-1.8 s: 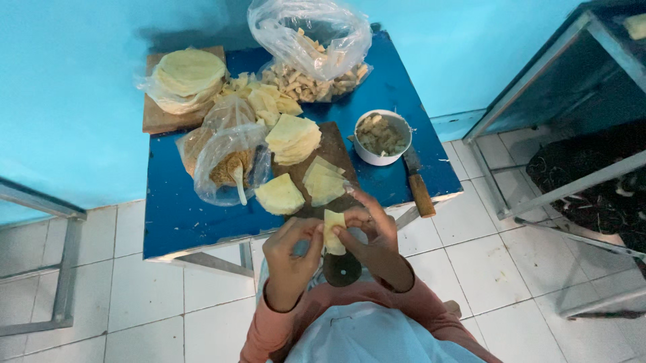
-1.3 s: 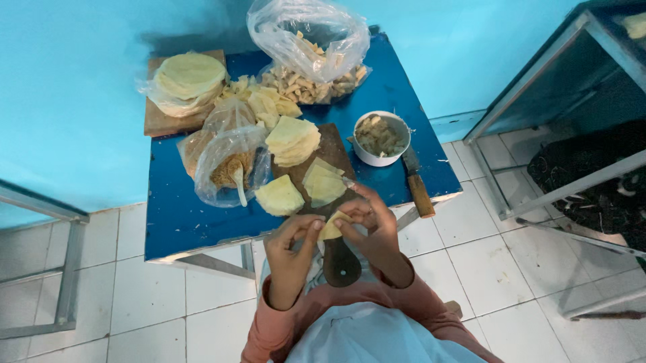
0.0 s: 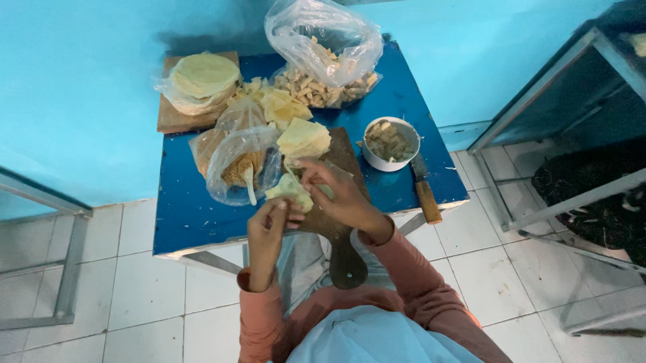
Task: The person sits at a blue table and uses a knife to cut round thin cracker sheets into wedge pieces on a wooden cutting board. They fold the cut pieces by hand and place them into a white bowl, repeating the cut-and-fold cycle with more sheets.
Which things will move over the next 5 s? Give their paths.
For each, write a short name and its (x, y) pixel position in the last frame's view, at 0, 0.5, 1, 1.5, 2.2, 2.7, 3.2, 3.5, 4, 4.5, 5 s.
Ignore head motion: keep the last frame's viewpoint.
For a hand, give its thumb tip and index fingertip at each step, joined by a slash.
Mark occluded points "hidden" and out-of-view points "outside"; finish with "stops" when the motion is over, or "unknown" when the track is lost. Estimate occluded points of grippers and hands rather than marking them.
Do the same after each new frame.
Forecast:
thin yellow wedge sheet: (290, 188) (315, 210) (327, 212) (325, 192) (333, 199) (333, 199) hidden hidden hidden hidden hidden
thin yellow wedge sheet: (286, 192) (309, 209) (317, 218) (283, 210) (296, 214) (303, 214) (339, 207) (339, 207) (331, 209) (331, 209) hidden
thin yellow wedge sheet: hidden hidden hidden hidden hidden hidden hidden (287, 195) (287, 195) (288, 194) (326, 214)
left hand: (282, 204)/(290, 199) (318, 222)/(311, 224) (321, 216)/(315, 221) (276, 208)/(279, 201) (299, 212)/(290, 219) (305, 215)/(295, 203) (328, 208)/(310, 186) (330, 214)/(311, 177) (292, 213)/(287, 198) (277, 190)/(276, 188) (319, 213)/(318, 210)
right hand: (308, 188)/(299, 161) (324, 227)/(337, 186) (336, 214)/(337, 185) (337, 204)/(333, 193) (354, 191)/(359, 173) (353, 194)/(357, 168) (348, 204)/(366, 173) (343, 206)/(360, 176) (342, 206)/(357, 177) (341, 208)/(347, 194) (328, 222)/(340, 189)

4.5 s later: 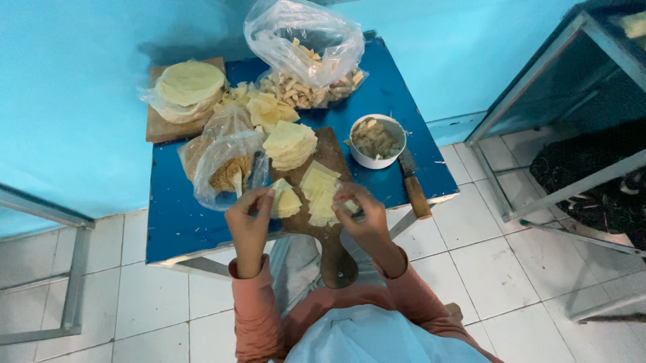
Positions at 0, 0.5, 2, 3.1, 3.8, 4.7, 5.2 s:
thin yellow wedge sheet: (281, 197) (320, 214) (314, 198) (336, 209) (334, 213) stops
left hand: (271, 193)/(270, 191) (314, 214)/(313, 211) (293, 174)/(286, 166) (319, 229)/(325, 220) (320, 237)/(325, 225) (314, 262)/(318, 255) (316, 256)/(317, 254)
right hand: (335, 207)/(340, 193) (323, 222)/(333, 188) (318, 224)/(329, 184) (354, 217)/(354, 207) (342, 199)/(341, 178) (342, 192)/(342, 166) (348, 195)/(347, 174)

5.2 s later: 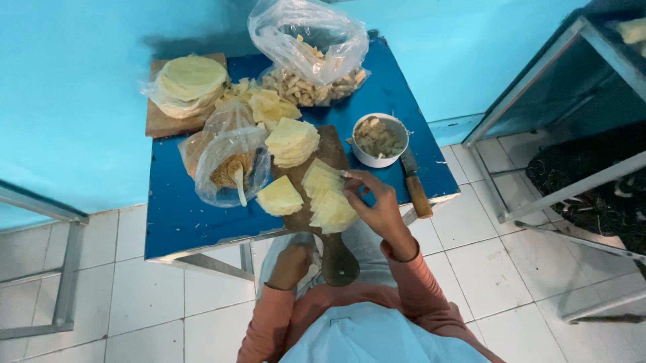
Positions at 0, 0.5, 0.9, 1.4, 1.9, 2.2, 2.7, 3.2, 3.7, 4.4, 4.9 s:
thin yellow wedge sheet: (334, 213) (334, 213) (334, 213) (325, 223) (331, 217) (335, 211) stops
torn thin yellow sheet piece: hidden hidden hidden (322, 223) (322, 215) (298, 176) hidden hidden hidden hidden hidden
left hand: (314, 254)/(314, 252) (317, 253)/(316, 248) (310, 264)/(310, 260) (320, 229)/(315, 220) (315, 212)/(314, 196) (294, 166)/(299, 148) (308, 169)/(300, 137) (335, 236)/(332, 218) stops
right hand: (347, 193)/(347, 172) (346, 196)/(347, 179) (346, 207)/(346, 188) (333, 231)/(332, 203) (349, 211)/(350, 190) (358, 204)/(361, 183) (379, 187)/(383, 153) (379, 165)/(377, 152) (374, 185)/(369, 168) (346, 209)/(341, 197) (354, 214)/(331, 206)

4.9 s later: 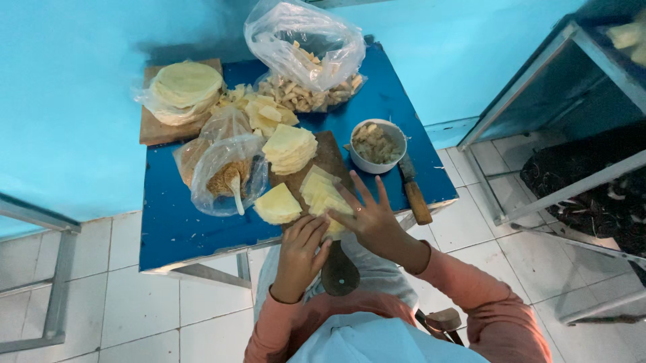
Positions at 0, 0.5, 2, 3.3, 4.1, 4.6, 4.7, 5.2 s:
left hand: (329, 240)/(327, 221) (329, 234)/(323, 213) (327, 225)/(321, 206) (325, 225)/(320, 204) (326, 216)/(322, 199) stops
right hand: (352, 220)/(329, 212) (356, 209)/(336, 199) (349, 197)/(337, 189) (349, 196)/(328, 186) (348, 189)/(335, 182) (342, 191)/(335, 186) (348, 186)/(333, 177) (342, 194)/(332, 183)

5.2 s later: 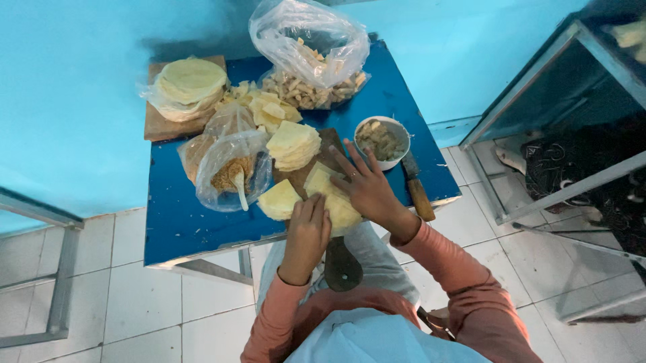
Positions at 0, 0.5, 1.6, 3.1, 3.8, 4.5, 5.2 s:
small white plastic spoon: (241, 189) (241, 189) (241, 189) (241, 189) (241, 160) (246, 172) (336, 183)
left hand: (327, 214)/(323, 195) (328, 214)/(324, 196) (329, 215)/(324, 195) (328, 214)/(323, 193) (330, 213)/(326, 191) (327, 215)/(325, 207) (325, 230)/(315, 219)
right hand: (344, 191)/(334, 181) (348, 192)/(334, 185) (339, 183)/(323, 168) (320, 175)/(305, 156) (262, 164)/(243, 148) (257, 157)/(260, 144) (363, 173)/(369, 153)

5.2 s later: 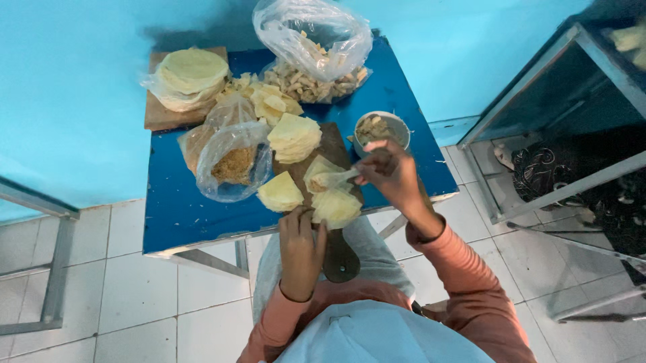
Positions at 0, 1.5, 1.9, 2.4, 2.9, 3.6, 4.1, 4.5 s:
small white plastic spoon: (335, 177) (308, 180) (244, 162) stops
left hand: (323, 224)/(314, 213) (323, 220)/(319, 216) (322, 220)/(319, 215) (326, 220)/(323, 215) (325, 224)/(327, 214) (326, 224)/(327, 215) (334, 235)/(328, 220) (325, 218)/(326, 213)
right hand: (362, 168)/(368, 149) (332, 175)/(339, 152) (319, 174)/(315, 143) (346, 223)/(363, 198) (344, 219)/(365, 198) (341, 229)/(338, 212) (342, 221)/(342, 201) (339, 214)/(337, 190)

